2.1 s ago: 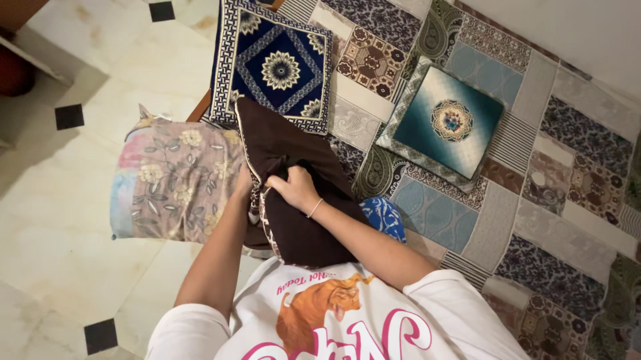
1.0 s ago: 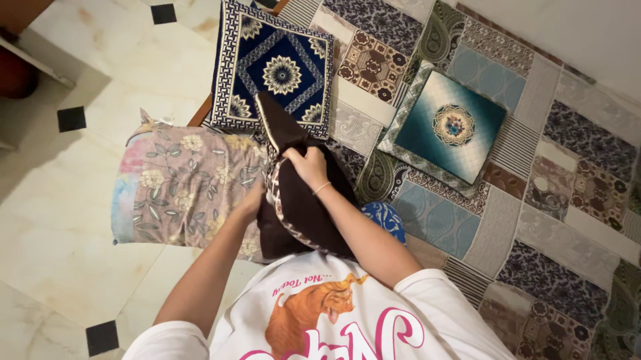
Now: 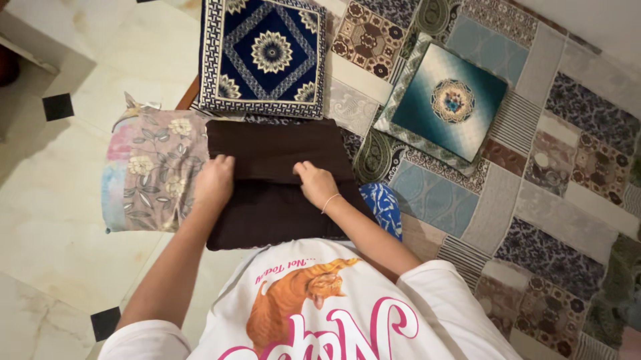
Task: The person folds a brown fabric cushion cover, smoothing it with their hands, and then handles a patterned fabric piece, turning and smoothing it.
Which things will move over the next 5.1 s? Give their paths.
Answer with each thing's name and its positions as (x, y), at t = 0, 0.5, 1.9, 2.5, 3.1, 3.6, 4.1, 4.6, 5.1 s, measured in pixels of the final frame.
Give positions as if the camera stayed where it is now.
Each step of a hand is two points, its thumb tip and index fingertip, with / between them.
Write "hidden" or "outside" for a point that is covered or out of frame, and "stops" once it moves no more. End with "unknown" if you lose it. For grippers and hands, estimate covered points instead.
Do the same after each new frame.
brown patterned cushion cover with cushion inside: (280, 182) (285, 184) (276, 136) (277, 128) (280, 133) (268, 143) (257, 147) (247, 156) (248, 160)
left hand: (225, 171)/(228, 168) (210, 191)/(217, 192) (259, 194)/(245, 165) (257, 183)/(254, 178) (267, 191)/(265, 183) (244, 91)/(235, 87) (227, 98)/(220, 93) (211, 124)/(205, 121) (230, 120)/(222, 122)
right hand: (304, 182)/(297, 174) (357, 174)/(359, 177) (370, 123)/(368, 128) (367, 128)/(364, 132) (364, 136)/(362, 147) (360, 153)/(357, 147) (320, 175)/(320, 151) (320, 138)/(323, 121) (325, 122)/(304, 100)

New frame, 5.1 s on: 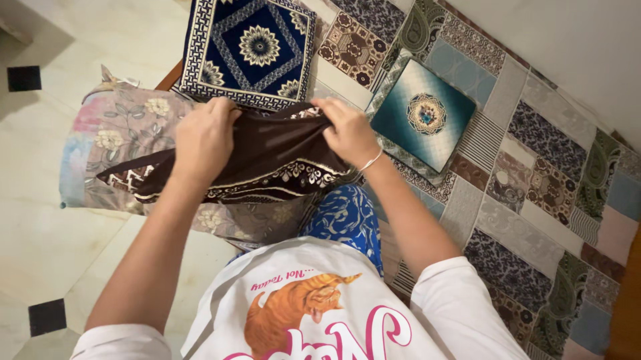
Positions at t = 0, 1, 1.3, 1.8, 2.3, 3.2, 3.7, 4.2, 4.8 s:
brown patterned cushion cover with cushion inside: (250, 155) (263, 184) (260, 183) (252, 161) (247, 146) (269, 152) (211, 118) (214, 140) (208, 142)
left hand: (237, 113)/(229, 113) (298, 128)/(290, 126) (289, 131)/(283, 133) (272, 130)/(256, 102) (192, 151)/(191, 135) (173, 150)/(202, 154) (181, 171)/(182, 168) (197, 178)/(150, 175) (205, 184)/(205, 181)
right hand: (331, 125)/(314, 101) (328, 141)/(321, 134) (315, 127)/(312, 126) (315, 110)/(318, 112) (277, 97)/(288, 73) (248, 162)/(234, 128) (282, 133)/(268, 126) (280, 163)/(293, 152) (269, 171)/(264, 176)

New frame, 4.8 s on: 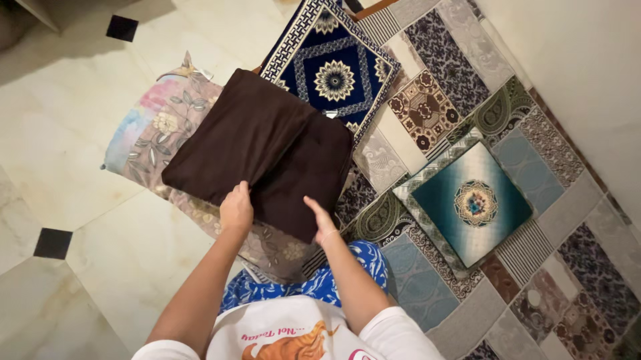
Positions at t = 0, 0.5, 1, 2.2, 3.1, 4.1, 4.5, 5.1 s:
brown patterned cushion cover with cushion inside: (262, 152) (255, 144) (249, 148) (285, 186) (286, 177) (284, 170) (282, 166) (284, 171)
left hand: (245, 191)/(246, 188) (254, 196)/(256, 188) (230, 135)/(200, 114) (228, 99)/(228, 100) (176, 119)/(175, 123) (239, 118)/(240, 117) (202, 90)/(205, 91) (269, 129)/(249, 116)
right hand: (307, 199)/(300, 200) (324, 149)/(314, 146) (294, 194)/(293, 173) (294, 150)/(294, 129) (336, 166)/(333, 140) (341, 156)/(349, 149) (343, 131)/(347, 134) (308, 137)/(325, 133)

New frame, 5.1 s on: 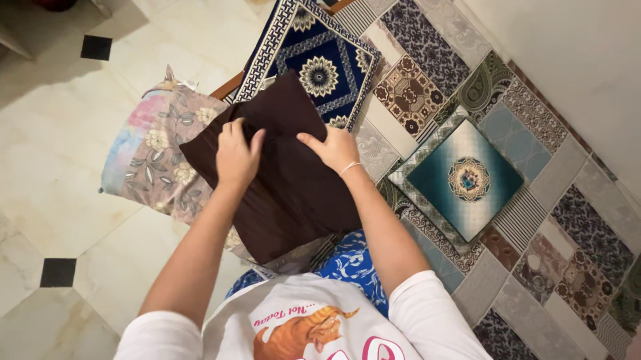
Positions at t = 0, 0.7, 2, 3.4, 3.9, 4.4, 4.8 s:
left hand: (260, 133)/(240, 121) (276, 139)/(271, 139) (191, 142)/(191, 145) (230, 147)/(207, 143) (234, 175)/(233, 171) (236, 164)/(207, 158) (242, 178)/(226, 176)
right hand: (299, 136)/(316, 132) (303, 132)/(319, 128) (312, 131)/(324, 129) (293, 142)/(299, 141) (299, 148)/(303, 148) (314, 151)/(321, 152) (343, 161)/(351, 162)

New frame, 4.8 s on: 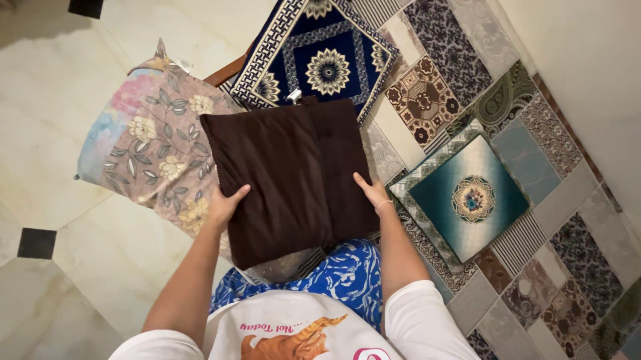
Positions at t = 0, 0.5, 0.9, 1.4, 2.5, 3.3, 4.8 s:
brown patterned cushion cover with cushion inside: (290, 180) (306, 170) (337, 159) (308, 177) (302, 162) (361, 114) (321, 141)
left hand: (248, 188)/(231, 181) (246, 144)/(227, 129) (316, 134)/(306, 112) (259, 92)/(255, 89) (265, 97)/(262, 82) (263, 165)/(263, 161) (261, 142)/(257, 130)
right hand: (355, 176)/(362, 175) (375, 170)/(369, 169) (351, 170)/(373, 148) (323, 232)/(338, 204) (308, 122)/(335, 102) (435, 119)/(433, 115) (382, 138)/(379, 136)

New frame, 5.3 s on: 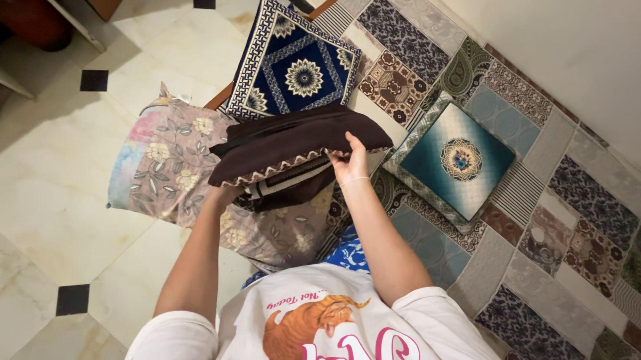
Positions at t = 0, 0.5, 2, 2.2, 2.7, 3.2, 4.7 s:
left hand: (245, 187)/(241, 172) (223, 180)/(228, 176) (226, 182)/(228, 169) (225, 184)/(225, 164) (220, 180)/(219, 164) (212, 176)/(212, 167) (204, 150)/(194, 144)
right hand: (349, 134)/(346, 133) (351, 131)/(346, 130) (317, 153)/(319, 147) (311, 157)/(313, 155) (303, 170)/(305, 166) (299, 201)/(306, 181) (350, 166)/(354, 154)

